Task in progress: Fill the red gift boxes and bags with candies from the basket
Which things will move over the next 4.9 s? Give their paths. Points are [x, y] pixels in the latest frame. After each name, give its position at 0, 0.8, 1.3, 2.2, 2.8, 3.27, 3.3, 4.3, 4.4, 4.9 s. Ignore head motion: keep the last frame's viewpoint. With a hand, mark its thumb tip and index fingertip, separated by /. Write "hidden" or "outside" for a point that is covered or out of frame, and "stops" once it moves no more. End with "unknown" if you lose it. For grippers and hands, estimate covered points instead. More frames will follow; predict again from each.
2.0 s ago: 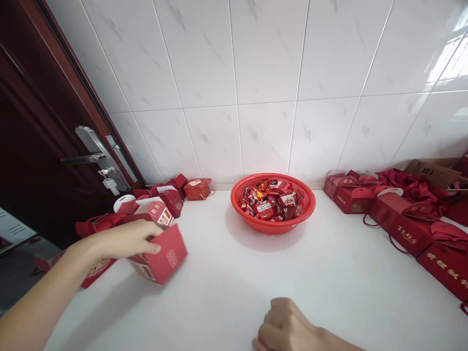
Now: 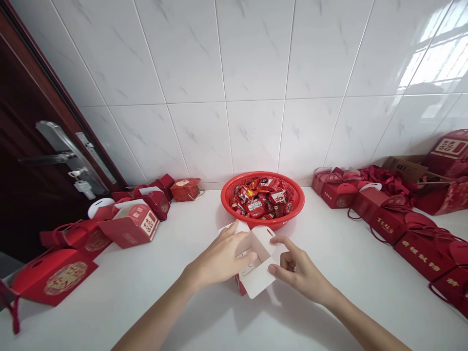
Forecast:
left hand: [255, 253]/[251, 249] [252, 204]/[255, 206] [259, 197]/[255, 198] [258, 192]/[260, 197] [259, 203]/[267, 196] [258, 206]/[263, 202] [258, 206]/[263, 202] [270, 193]/[263, 199] [270, 192]/[262, 198] [263, 206]/[266, 202]
right hand: [269, 264]/[269, 246] [277, 188]/[277, 190] [274, 186]/[274, 189] [273, 186]/[273, 190] [272, 187]/[273, 190] [271, 198]/[267, 198] [270, 200]/[267, 201] [285, 182]/[287, 179] stops

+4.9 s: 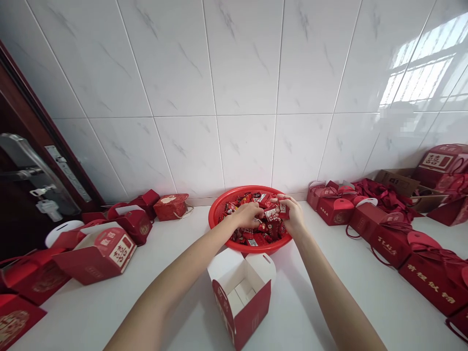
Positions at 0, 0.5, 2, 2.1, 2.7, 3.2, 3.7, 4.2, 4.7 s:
bunch of red wrapped candies: [282, 209] [292, 206] [289, 206] [289, 206] [291, 205] [289, 206] stops
left hand: [257, 225]/[260, 221] [262, 221]/[265, 218] [262, 208]/[254, 213] [263, 208]/[254, 214] [271, 223]/[280, 220] [269, 227]/[276, 222] [268, 226]/[274, 221] [260, 223]/[265, 224] [259, 209]/[267, 198]
right hand: [279, 202]/[279, 197] [291, 195]/[292, 197] [290, 195]/[292, 196] [290, 195]/[292, 196] [293, 196]/[295, 195] [290, 197]/[294, 195] [289, 197]/[293, 195] [287, 197]/[291, 195] [286, 194]/[288, 195]

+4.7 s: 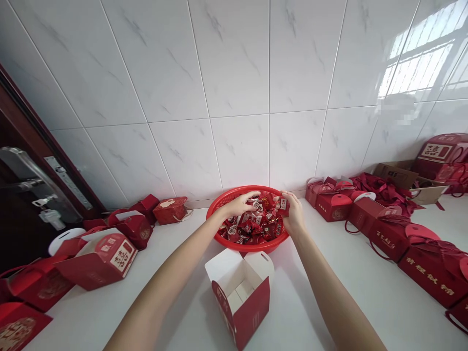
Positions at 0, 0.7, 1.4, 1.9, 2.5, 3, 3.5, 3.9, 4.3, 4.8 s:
left hand: [256, 209]/[264, 198] [273, 199]/[274, 194] [274, 222]/[279, 224] [270, 197]/[271, 197] [267, 196]/[266, 196] [263, 200]/[262, 199] [269, 214]/[272, 214] [268, 218]/[271, 219] [269, 200]/[273, 204] [238, 213]/[243, 202]
right hand: [281, 193]/[284, 194] [277, 193]/[281, 198] [287, 192]/[287, 197] [284, 193]/[286, 197] [283, 192]/[283, 196] [281, 191]/[281, 196] [281, 191]/[281, 195] [281, 189]/[281, 195] [282, 190]/[283, 194] [269, 194]/[271, 196]

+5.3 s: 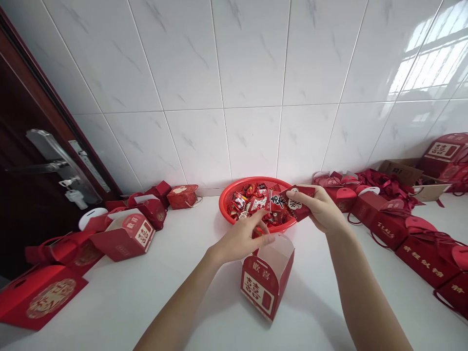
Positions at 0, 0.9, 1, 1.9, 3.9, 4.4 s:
red gift box with white interior: [266, 276] [260, 282] stops
bunch of red wrapped candies: [298, 203] [267, 252] [259, 283] [259, 283] hidden hidden
long red-orange snack packet: [277, 202] [234, 199] [235, 200] [249, 215] hidden hidden
left hand: [275, 237]/[273, 209] [237, 199]/[234, 195] [239, 200]/[236, 195] [249, 218]/[251, 208] [255, 286]/[249, 273] [263, 288]/[265, 267]
right hand: [284, 193]/[282, 197] [253, 246]/[265, 249] [248, 248]/[262, 249] [261, 220]/[263, 208] [271, 263]/[267, 254] [272, 280]/[265, 273]

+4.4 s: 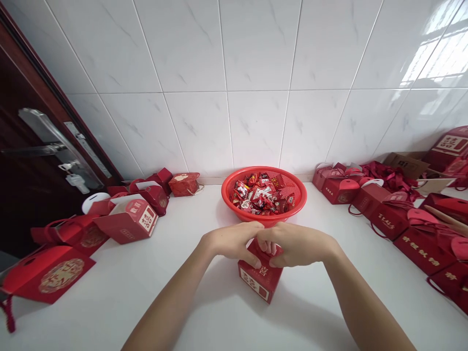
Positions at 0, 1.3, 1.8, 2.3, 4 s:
red gift box with white interior: [261, 267] [328, 238] [355, 206] hidden [361, 201]
left hand: [266, 271]/[267, 253] [273, 251]/[261, 240] [265, 256]/[259, 241] [263, 259]/[258, 241] unknown
right hand: [274, 265]/[267, 258] [332, 235]/[337, 225] [350, 201]/[359, 198] unknown

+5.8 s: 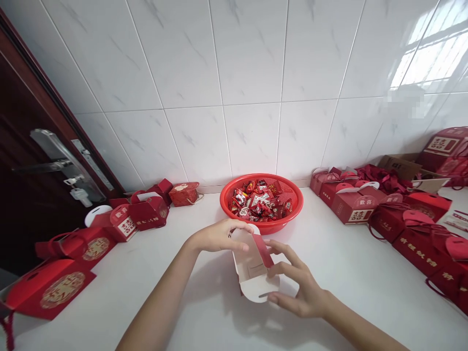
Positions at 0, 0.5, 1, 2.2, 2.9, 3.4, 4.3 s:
red candy packet with white label: hidden hidden hidden [274, 193] [273, 207] [275, 208] [282, 209]
left hand: [250, 251]/[258, 237] [256, 216]/[259, 217] unknown
right hand: [272, 296]/[269, 281] [272, 188]/[275, 197] [266, 194]/[269, 196] [270, 188]/[273, 188] [270, 197]/[271, 194] [277, 194]/[277, 190] [281, 191]/[282, 189]

